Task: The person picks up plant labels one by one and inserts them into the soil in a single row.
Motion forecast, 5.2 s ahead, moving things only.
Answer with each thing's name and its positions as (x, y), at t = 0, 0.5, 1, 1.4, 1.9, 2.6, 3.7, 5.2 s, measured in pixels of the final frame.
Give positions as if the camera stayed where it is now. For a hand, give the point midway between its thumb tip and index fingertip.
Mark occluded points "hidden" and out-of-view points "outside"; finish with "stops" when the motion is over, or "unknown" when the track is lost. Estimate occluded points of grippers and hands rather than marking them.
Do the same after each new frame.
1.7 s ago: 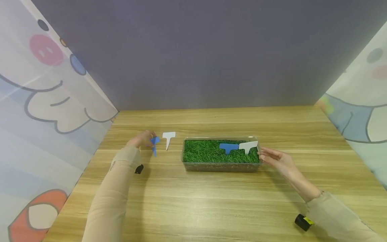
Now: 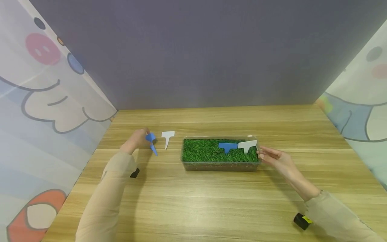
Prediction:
blue T-shaped plant label: (152, 141) (152, 144) (153, 144) (155, 142) (158, 137) (172, 131) (200, 135) (210, 143)
left hand: (147, 140) (147, 139) (148, 138) (151, 137) (155, 133) (170, 127) (201, 132) (212, 141)

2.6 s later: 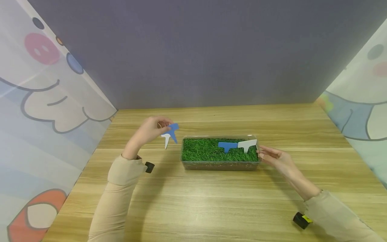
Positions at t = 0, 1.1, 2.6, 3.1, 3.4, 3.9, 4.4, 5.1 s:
blue T-shaped plant label: (172, 130) (200, 135) (209, 142) stops
left hand: (170, 127) (201, 132) (212, 140) (212, 142) stops

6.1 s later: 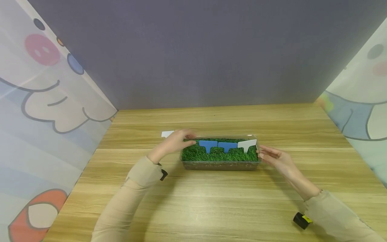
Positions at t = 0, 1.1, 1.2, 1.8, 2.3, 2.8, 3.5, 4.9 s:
left hand: (196, 141) (173, 138) (172, 138) (169, 136) (167, 134) stops

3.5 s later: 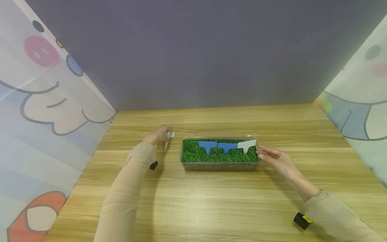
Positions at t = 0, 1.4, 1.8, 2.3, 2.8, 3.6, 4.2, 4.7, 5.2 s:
white T-shaped plant label: (169, 136) (167, 136) (167, 135) (167, 136) (166, 137) (170, 131) (174, 128) (177, 129) (184, 133)
left hand: (167, 137) (165, 137) (164, 135) (164, 132) (163, 131) (166, 126) (171, 124) (175, 126) (183, 130)

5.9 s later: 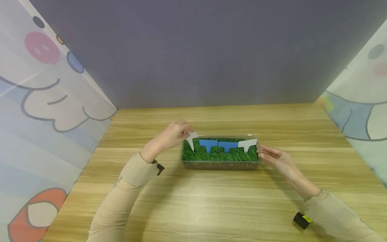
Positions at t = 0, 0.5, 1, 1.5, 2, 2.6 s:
left hand: (191, 135) (191, 137) (192, 139) (193, 141) stops

